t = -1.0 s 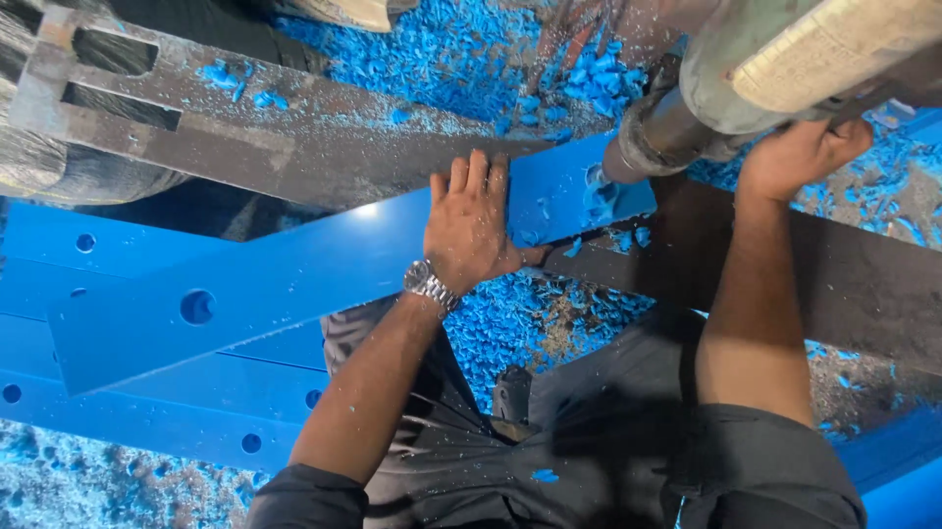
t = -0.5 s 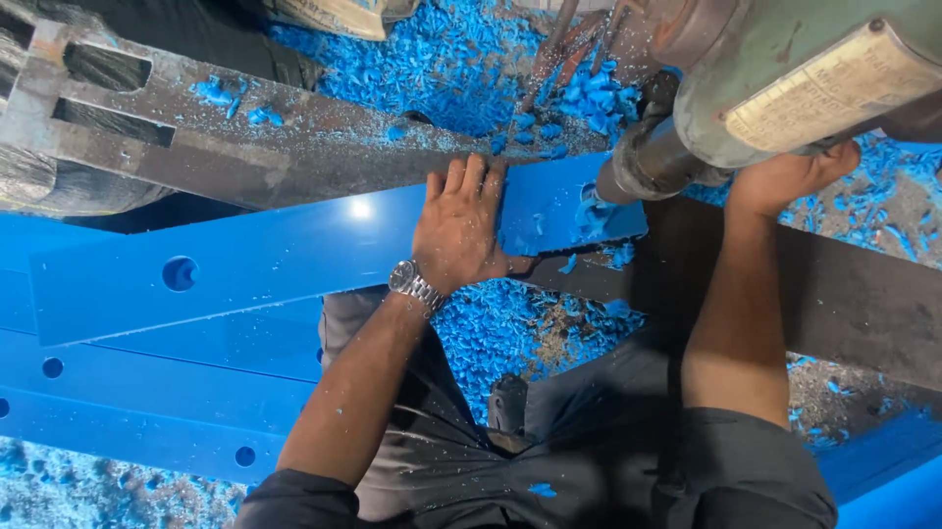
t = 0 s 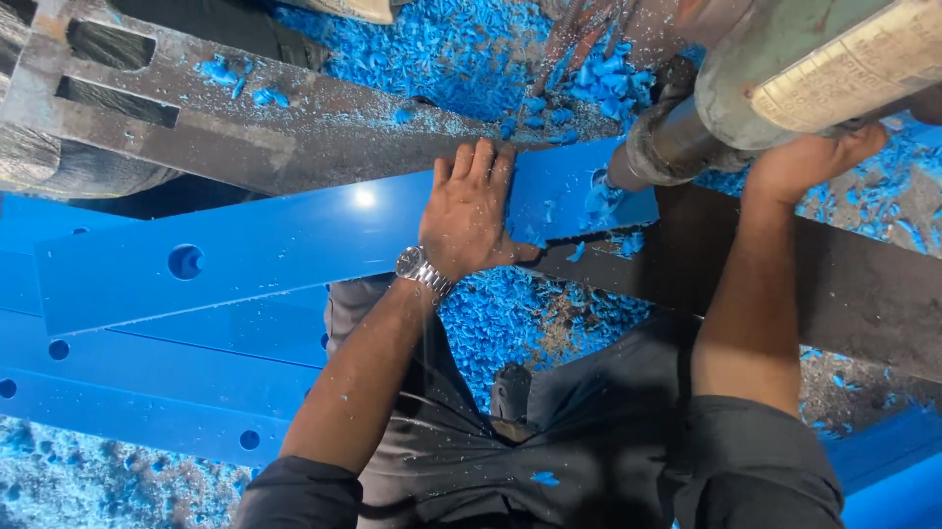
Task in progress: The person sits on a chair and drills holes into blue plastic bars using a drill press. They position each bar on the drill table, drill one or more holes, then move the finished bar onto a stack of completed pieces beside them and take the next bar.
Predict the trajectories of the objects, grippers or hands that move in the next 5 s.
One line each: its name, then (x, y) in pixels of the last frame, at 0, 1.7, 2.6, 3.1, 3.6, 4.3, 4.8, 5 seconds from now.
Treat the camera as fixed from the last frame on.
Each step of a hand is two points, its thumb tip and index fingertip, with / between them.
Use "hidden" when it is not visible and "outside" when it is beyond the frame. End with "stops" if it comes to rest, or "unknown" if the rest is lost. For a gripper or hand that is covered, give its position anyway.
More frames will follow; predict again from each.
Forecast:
long blue plastic bar with two holes: (347, 235) (366, 247) (398, 319) (400, 321) (394, 322) (402, 321) (395, 320) (395, 320)
curled blue plastic shaving: hidden (617, 214) (683, 363) (608, 271) hidden hidden hidden hidden
left hand: (531, 260)/(504, 144) (530, 291)/(519, 185) (567, 412)/(590, 310) (594, 407)/(605, 324) (597, 392)/(606, 324) stops

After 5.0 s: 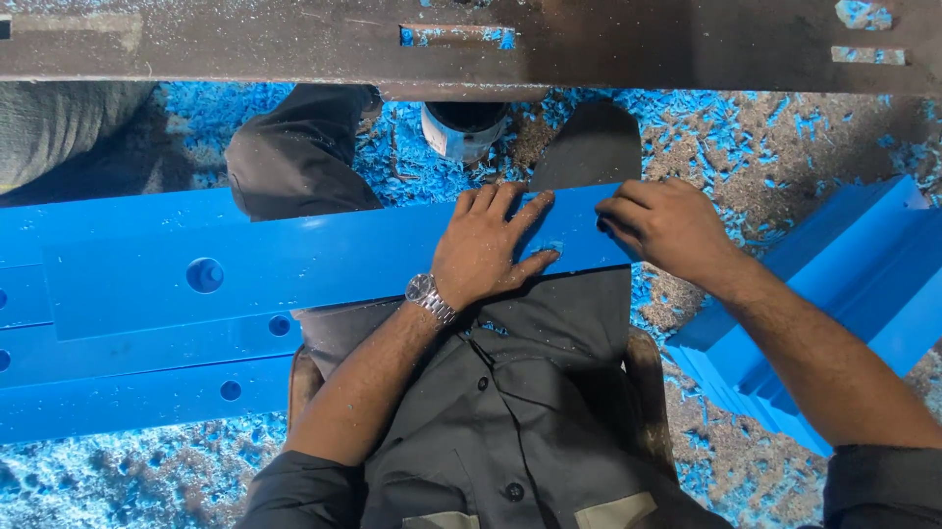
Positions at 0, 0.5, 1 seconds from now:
left hand: (554, 258)/(547, 194) (557, 258)/(549, 194) (679, 388)/(694, 358)
right hand: (610, 234)/(603, 210) (609, 266)/(607, 245) (671, 195)/(696, 191)

